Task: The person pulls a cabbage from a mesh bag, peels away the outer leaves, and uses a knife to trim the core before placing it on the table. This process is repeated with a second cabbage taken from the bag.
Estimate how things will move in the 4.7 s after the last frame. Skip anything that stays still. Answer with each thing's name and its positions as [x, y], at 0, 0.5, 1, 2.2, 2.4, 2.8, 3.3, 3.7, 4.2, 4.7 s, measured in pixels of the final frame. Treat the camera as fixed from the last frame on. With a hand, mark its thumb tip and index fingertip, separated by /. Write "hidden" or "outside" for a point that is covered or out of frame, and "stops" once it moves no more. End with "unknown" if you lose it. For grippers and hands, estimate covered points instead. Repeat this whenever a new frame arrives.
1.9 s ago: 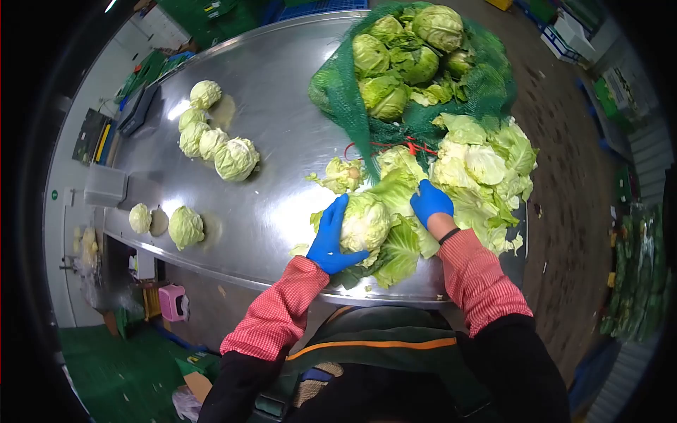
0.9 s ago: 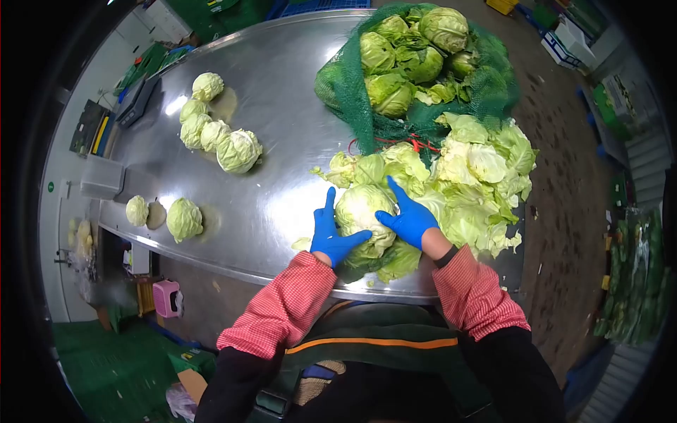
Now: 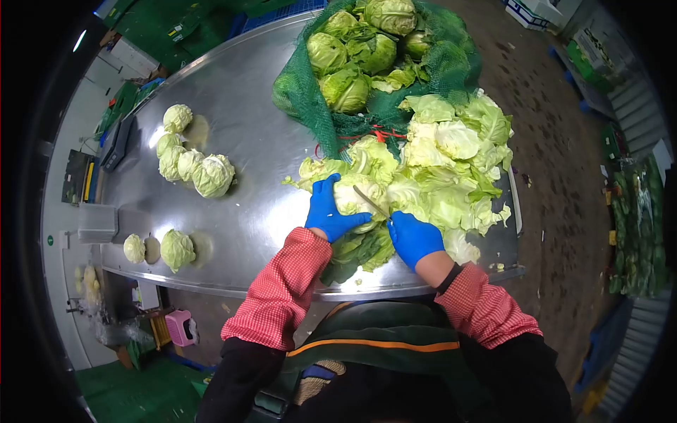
pale green cabbage: [358, 201] [364, 199] [342, 215] [321, 202] [322, 204] [313, 193] [309, 200] [315, 205] [311, 208] [300, 196]
knife: [376, 205] [374, 168] hidden [353, 171] [338, 186] [330, 171] [308, 179] [373, 140] [342, 183] [307, 160]
left hand: [366, 218]/[336, 176] [373, 224]/[340, 180] [350, 239]/[313, 200] [286, 199]/[307, 183] [282, 200]/[306, 183] [268, 197]/[309, 179] [265, 204]/[303, 181] [262, 208]/[302, 186] [266, 207]/[305, 190] [248, 237]/[265, 213]
right hand: [391, 224]/[397, 223] [379, 193]/[389, 184] [354, 192]/[383, 171] [346, 201]/[361, 167] [350, 216]/[356, 194] [334, 214]/[343, 164] [317, 223]/[334, 188] [369, 172]/[372, 170] [330, 216]/[335, 175] [316, 188]/[311, 177]

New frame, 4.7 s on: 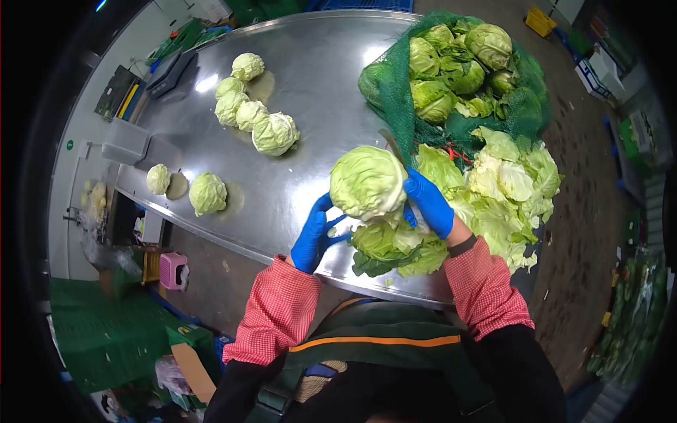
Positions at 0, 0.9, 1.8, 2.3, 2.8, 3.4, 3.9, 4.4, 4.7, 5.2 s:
pale green cabbage: [368, 183] [213, 88] stops
green cabbage: [433, 100] [433, 100] [429, 99] [413, 166] [432, 195] [437, 200] [416, 210] [411, 223] [405, 218] [404, 213]
knife: [398, 153] [405, 214] hidden hidden hidden hidden hidden [402, 191] [452, 177] [453, 189]
left hand: [320, 206]/[335, 188] [275, 169]/[294, 169] [408, 98]/[412, 119] [406, 169]/[391, 131] [435, 215]/[407, 165] [434, 227]/[423, 170] [414, 208]/[396, 185] [417, 233]/[399, 177] [405, 226]/[386, 180] [405, 213]/[380, 188]
right hand: [402, 182]/[392, 170] [407, 245]/[417, 214] [440, 83]/[443, 91] [446, 193]/[440, 195] [454, 227]/[457, 206] [454, 214]/[458, 209] [444, 207]/[456, 193] [422, 215]/[418, 196] [453, 196]/[458, 185] [443, 209]/[455, 196]

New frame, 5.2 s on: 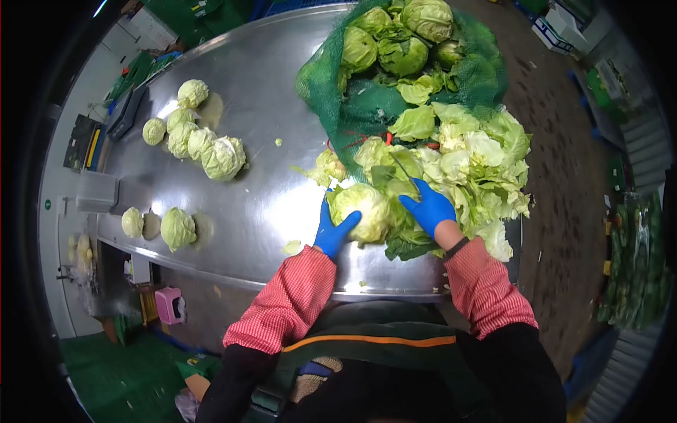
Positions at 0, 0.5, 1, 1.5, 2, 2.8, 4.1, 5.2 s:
green cabbage: [361, 213] [368, 208] [359, 212] [359, 215] [369, 204] [379, 205] [367, 194] [369, 205]
knife: [408, 178] [402, 182] [395, 187] [388, 192] [390, 184] [398, 169] hidden hidden
left hand: [360, 214]/[333, 191] [376, 212]/[347, 179] [361, 215]/[331, 191] [363, 220]/[331, 198] [366, 206]/[332, 173] [379, 221]/[357, 179] [378, 210]/[342, 176] [370, 230]/[347, 189]
right hand: [401, 200]/[414, 184] [404, 227]/[409, 223] [376, 222]/[385, 206] [380, 216]/[388, 200] [393, 205]/[401, 194] [398, 184]/[407, 169] [393, 207]/[399, 200] [403, 180]/[414, 169]

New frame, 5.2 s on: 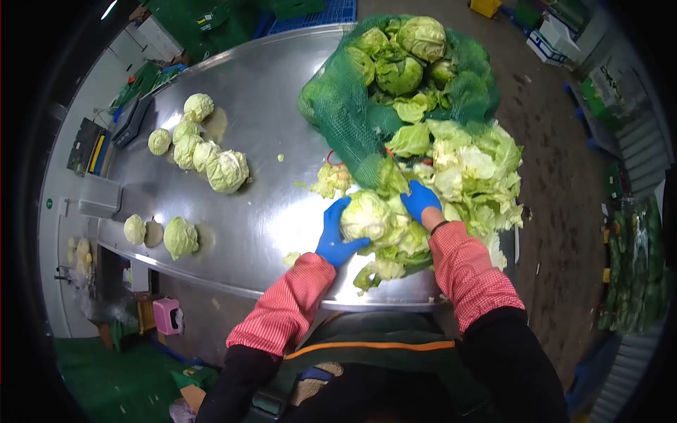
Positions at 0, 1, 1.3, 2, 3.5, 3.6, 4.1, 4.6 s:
green cabbage: [366, 217] [333, 207] [342, 212] [365, 212] [372, 217] [373, 216] [353, 222] [334, 211]
knife: hidden [414, 189] [364, 168] [376, 212] [392, 210] [392, 207] [421, 185] [401, 195]
left hand: [367, 241]/[346, 202] [317, 197]/[318, 188] [304, 217]/[306, 201] [372, 228]/[343, 184] [383, 244]/[350, 198] [384, 243]/[352, 200] [344, 225]/[333, 199] [296, 208]/[332, 193]
right hand: [398, 194]/[409, 184] [418, 209]/[425, 181] [362, 217]/[372, 183] [392, 231]/[398, 229] [379, 229]/[393, 224] [377, 228]/[392, 222] [407, 209]/[416, 200] [391, 218]/[404, 195]

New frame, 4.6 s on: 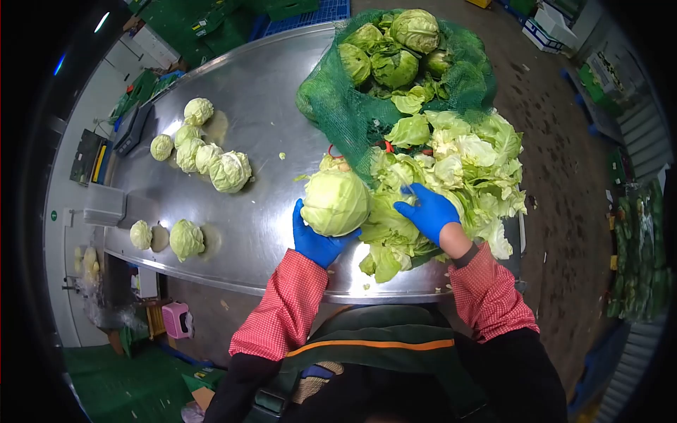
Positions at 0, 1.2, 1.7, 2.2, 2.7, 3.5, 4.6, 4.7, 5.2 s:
green cabbage: [335, 203] [336, 199] [330, 198] [347, 208] [345, 208] [355, 193] [324, 212] [316, 220] [145, 133]
knife: [402, 184] [408, 173] [401, 168] [384, 183] [410, 163] [382, 168] [339, 209] [351, 200] hidden
left hand: [298, 202]/[333, 185] [298, 198]/[337, 187] [293, 200]/[330, 189] [317, 201]/[345, 193] [310, 202]/[343, 194] [313, 203]/[325, 191] [337, 223]/[305, 193] [318, 217]/[296, 200] [384, 179]/[363, 148]
right hand: [393, 208]/[404, 184] [386, 205]/[405, 166] [387, 203]/[400, 180] [380, 207]/[388, 197] [398, 200]/[401, 192] [384, 190]/[376, 189] [356, 218]/[358, 214] [355, 212]/[357, 207] [376, 262]/[380, 231]

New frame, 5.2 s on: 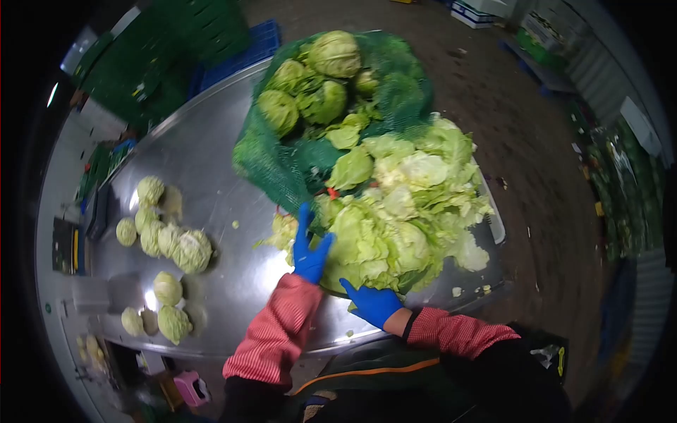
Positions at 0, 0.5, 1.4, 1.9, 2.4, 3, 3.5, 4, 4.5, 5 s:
leafy green cabbage: [402, 104] [402, 104] [402, 104] [399, 98] [346, 231] [353, 240] [342, 256] [323, 263] [329, 273] [327, 272]
knife: hidden hidden [414, 108] [423, 94] [376, 207] [368, 239] [358, 238] [347, 237] [325, 238] [341, 240]
pile of loose cabbage leaves: [404, 211] [460, 189] [476, 114] [476, 114] [476, 114] [476, 114] hidden hidden hidden hidden
left hand: [332, 235]/[304, 208] [465, 188]/[445, 150] [438, 136]/[434, 127] [382, 79]/[394, 90] [316, 229]/[329, 221] [362, 254]/[325, 218] [347, 281]/[314, 241] [298, 271]/[271, 253] [329, 279]/[300, 249] [323, 275]/[276, 250]
right hand: [350, 311]/[346, 281] [430, 257]/[429, 237] [417, 118]/[415, 116] [417, 99]/[420, 100] [379, 225]/[377, 204] [386, 256]/[388, 252] [366, 253]/[373, 249] [349, 254]/[357, 252] [339, 258]/[337, 235] [340, 268]/[350, 237]

